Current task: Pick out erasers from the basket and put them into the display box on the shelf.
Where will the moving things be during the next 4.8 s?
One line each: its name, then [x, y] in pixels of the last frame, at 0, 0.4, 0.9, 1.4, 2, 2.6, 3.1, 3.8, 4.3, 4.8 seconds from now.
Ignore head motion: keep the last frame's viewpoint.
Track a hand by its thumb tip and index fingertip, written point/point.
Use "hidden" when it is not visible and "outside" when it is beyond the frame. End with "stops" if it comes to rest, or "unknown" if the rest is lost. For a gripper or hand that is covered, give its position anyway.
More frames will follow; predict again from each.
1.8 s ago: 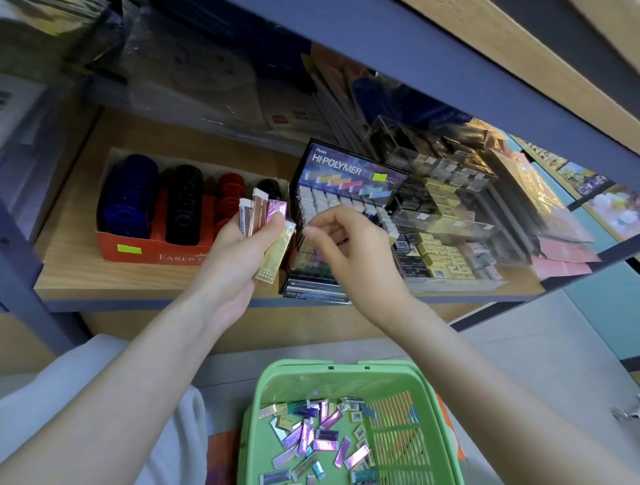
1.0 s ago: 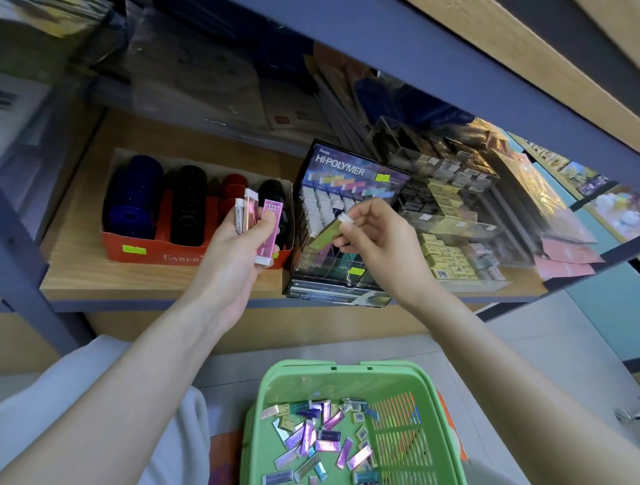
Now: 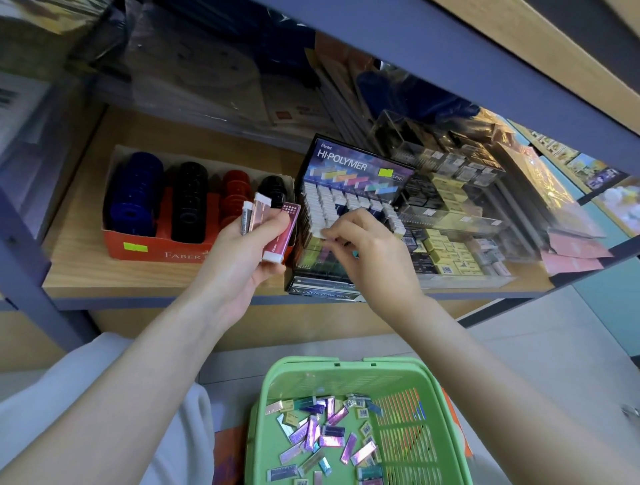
slim pink eraser: [281, 233] [331, 282] [356, 324] [353, 228] [328, 247] [333, 243] stops
slim copper eraser: [259, 212] [312, 253] [330, 268] [284, 261] [287, 248] [347, 259] [380, 260] [412, 233] [398, 240] [395, 243]
slim black eraser: [246, 218] [302, 248] [320, 261] [289, 226] [268, 227] [308, 238] [316, 250] [307, 259] [339, 252] [358, 265]
small yellow eraser: hidden hidden hidden [298, 262] [304, 267] [310, 273] [317, 283] [312, 271] [316, 272] [319, 273]
left hand: [288, 213]/[290, 213] [352, 261]/[341, 270] [362, 284]/[355, 288] [300, 238]/[304, 247] [295, 222]/[303, 229] [334, 240]/[335, 268] [325, 258]/[329, 277] [313, 244]/[328, 265] [339, 255]/[347, 269] [362, 272]/[352, 284]
right hand: [327, 240]/[325, 236] [348, 256]/[346, 252] [342, 311]/[346, 318] [364, 217]/[368, 220] [331, 241]/[338, 230] [372, 244]/[360, 254] [407, 255]/[397, 250] [424, 219]/[419, 218] [409, 230]/[407, 225] [368, 254]/[365, 262]

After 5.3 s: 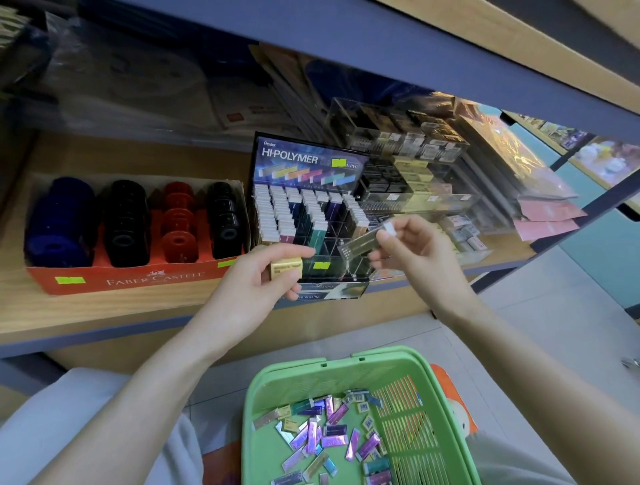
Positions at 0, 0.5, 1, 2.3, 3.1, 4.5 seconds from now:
slim black eraser: [366, 241] [335, 203] [329, 193] [320, 208] stops
small yellow eraser: [286, 267] [273, 246] [260, 238] hidden [438, 229] hidden
left hand: [298, 269]/[319, 248] [276, 244]/[290, 222] [260, 233]/[256, 222] [471, 284]/[455, 270] [426, 257]/[424, 236] [308, 402]/[316, 367]
right hand: [380, 233]/[379, 234] [346, 192]/[344, 191] [340, 182]/[332, 180] [453, 301]/[452, 280] [442, 239]/[436, 236] [388, 414]/[379, 397]

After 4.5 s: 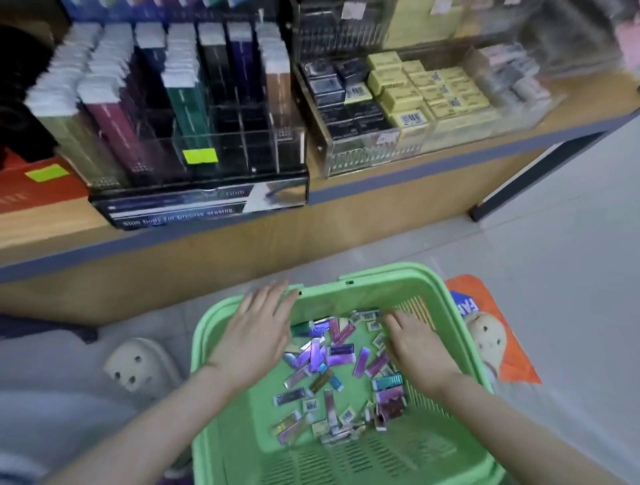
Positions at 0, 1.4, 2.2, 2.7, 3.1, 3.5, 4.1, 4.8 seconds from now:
slim pink eraser: hidden hidden hidden hidden hidden hidden [315, 355] [331, 339]
slim black eraser: hidden hidden [288, 355] [284, 356] [281, 349] [279, 343] [275, 332] [269, 342]
slim copper eraser: hidden [297, 382] [297, 368] [298, 370] [304, 362] hidden hidden hidden
slim pink eraser: hidden hidden hidden hidden hidden hidden [294, 369] [279, 390]
slim blue-violet eraser: hidden [341, 350] [342, 348] [343, 347] [309, 345] [291, 354] [280, 350] [269, 356]
left hand: [281, 337]/[289, 297] [300, 411]/[296, 408] [296, 356]/[304, 357] [299, 359]/[302, 356] [304, 347]/[313, 346] [307, 335]/[310, 338] [295, 337]/[296, 335] [295, 355]/[291, 356]
right hand: [389, 341]/[379, 323] [334, 422]/[332, 419] [340, 365]/[339, 330] [336, 356]/[341, 353] [322, 358]/[313, 329] [307, 353]/[299, 347] [303, 364]/[328, 349] [319, 352]/[328, 346]

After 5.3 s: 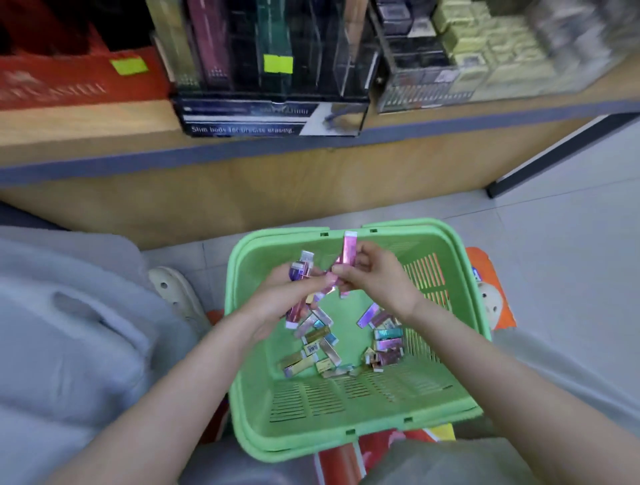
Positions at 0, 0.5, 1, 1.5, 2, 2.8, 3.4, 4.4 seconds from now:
slim pink eraser: [348, 252] [326, 191] outside outside outside outside outside hidden
slim pink eraser: [328, 281] [303, 178] [203, 28] [157, 28] [164, 16] [187, 7] [262, 8] [204, 43]
small yellow eraser: hidden [239, 229] [103, 77] [85, 57] [70, 39] [36, 16] outside outside
slim black eraser: [306, 259] [247, 152] outside outside outside outside outside outside
slim copper eraser: hidden [251, 172] outside [70, 0] outside outside hidden hidden
slim pink eraser: [295, 312] [238, 255] [132, 138] [104, 127] [123, 119] [91, 103] [82, 83] [78, 90]
slim blue-violet eraser: [296, 272] [227, 183] [94, 14] [51, 17] [65, 7] outside outside outside
left hand: [335, 281]/[327, 280] [304, 191]/[292, 185] [175, 22]/[160, 17] [119, 11]/[113, 2] outside outside outside outside
right hand: [333, 269]/[338, 265] [333, 198]/[319, 216] outside outside outside outside outside [157, 20]/outside

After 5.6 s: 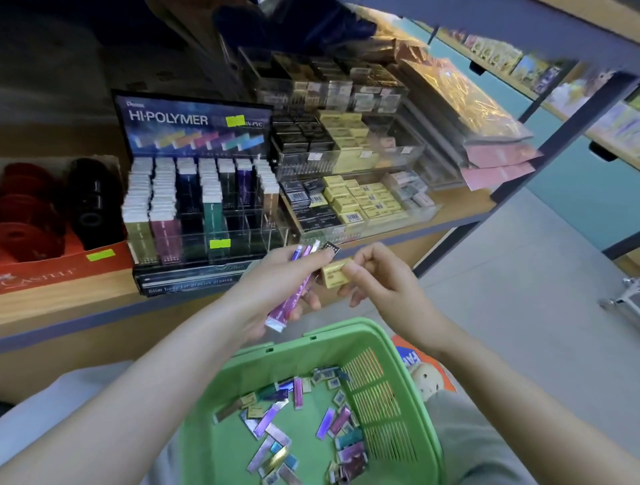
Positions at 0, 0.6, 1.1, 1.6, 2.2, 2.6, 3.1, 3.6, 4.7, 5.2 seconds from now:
small yellow eraser: [335, 274] [387, 185] [373, 184] [371, 184] [368, 179] [368, 179] hidden hidden hidden hidden
slim black eraser: [329, 250] [327, 246] [335, 237] [335, 234] [342, 255] [340, 276] [297, 189] [245, 166] [210, 166] hidden
slim copper eraser: [313, 248] [312, 237] [316, 229] [317, 225] [313, 236] [301, 242] [243, 238] [177, 234] [173, 219] [271, 181]
slim pink eraser: [286, 305] [288, 291] [292, 282] [286, 279] [289, 291] [274, 308] [198, 298] [138, 292] [109, 312] [190, 294]
slim pink eraser: [305, 254] [305, 241] [307, 232] [305, 227] [305, 238] [289, 246] hidden hidden hidden hidden
slim blue-violet eraser: [297, 254] [297, 242] [299, 233] [297, 229] [299, 239] [281, 248] [187, 297] hidden [112, 221] [175, 230]
left hand: [337, 252]/[332, 269] [324, 247]/[326, 248] [335, 237]/[332, 232] [333, 233]/[333, 228] [340, 243]/[334, 243] [327, 244]/[324, 254] [240, 248]/[226, 254] [176, 212]/[197, 227] [173, 202]/[184, 221] [221, 249]/[203, 239]
right hand: [341, 266]/[348, 273] [385, 182]/[384, 182] [380, 191]/[373, 177] [374, 181]/[367, 180] [348, 251]/[343, 253] [329, 277]/[340, 274] [306, 171]/[308, 176] [255, 150]/[256, 146] [207, 139]/[214, 168] [286, 167]/[283, 168]

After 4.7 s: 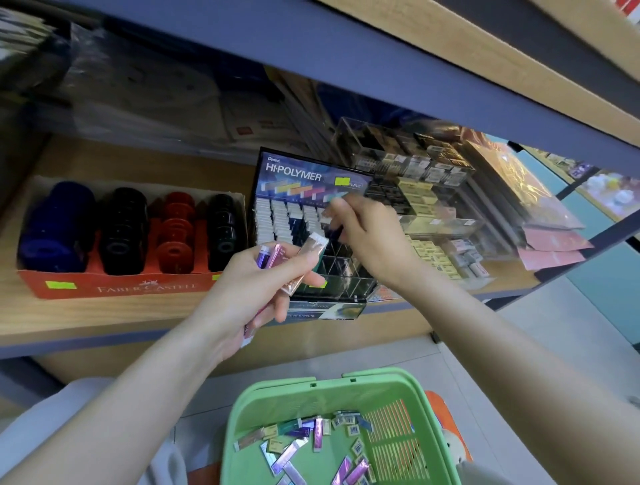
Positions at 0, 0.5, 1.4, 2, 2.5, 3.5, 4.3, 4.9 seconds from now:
slim copper eraser: [304, 262] [377, 241] [371, 250] [362, 257] [357, 266] [357, 266] [357, 266] hidden
slim pink eraser: [248, 333] [306, 328] [300, 307] [320, 292] [350, 287] [352, 233] [335, 234] [330, 231]
slim pink eraser: hidden hidden [309, 270] [317, 265] [336, 263] [275, 227] stops
slim blue-violet eraser: [263, 257] [302, 271] [296, 273] [298, 277] [314, 276] [245, 249] stops
left hand: [314, 251]/[313, 266] [334, 293]/[324, 283] [325, 283]/[330, 283] [332, 273]/[338, 286] [339, 271]/[347, 285] [271, 230]/[275, 253] [266, 228]/[268, 252] [269, 227]/[271, 250]
right hand: [333, 200]/[327, 220] [395, 233]/[394, 234] [378, 240]/[373, 233] [362, 247]/[364, 240] [359, 284]/[368, 277] [353, 230]/[358, 214] [332, 236]/[326, 232] [332, 235]/[327, 220]

